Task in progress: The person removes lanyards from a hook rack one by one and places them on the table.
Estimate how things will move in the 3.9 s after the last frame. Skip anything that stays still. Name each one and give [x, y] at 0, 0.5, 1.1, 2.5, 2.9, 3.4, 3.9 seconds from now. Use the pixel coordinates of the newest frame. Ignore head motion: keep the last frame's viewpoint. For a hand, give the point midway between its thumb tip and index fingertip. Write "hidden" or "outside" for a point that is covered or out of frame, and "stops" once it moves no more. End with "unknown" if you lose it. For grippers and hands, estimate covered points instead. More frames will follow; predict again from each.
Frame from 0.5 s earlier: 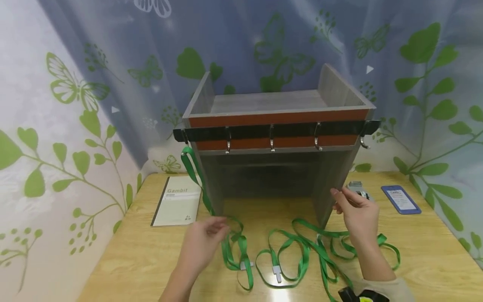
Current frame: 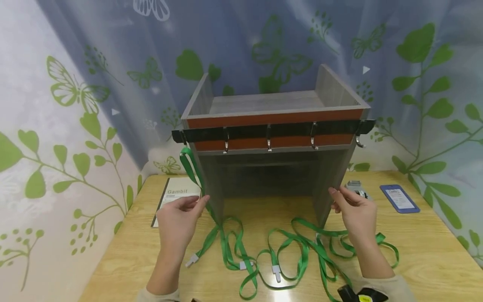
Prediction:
green lanyard with white clip: [208, 207] [209, 204] [188, 184] [192, 215] [191, 229] [198, 248] hidden
left hand: [208, 196] [207, 193] [185, 172] [192, 199] [196, 218] [203, 236] unknown

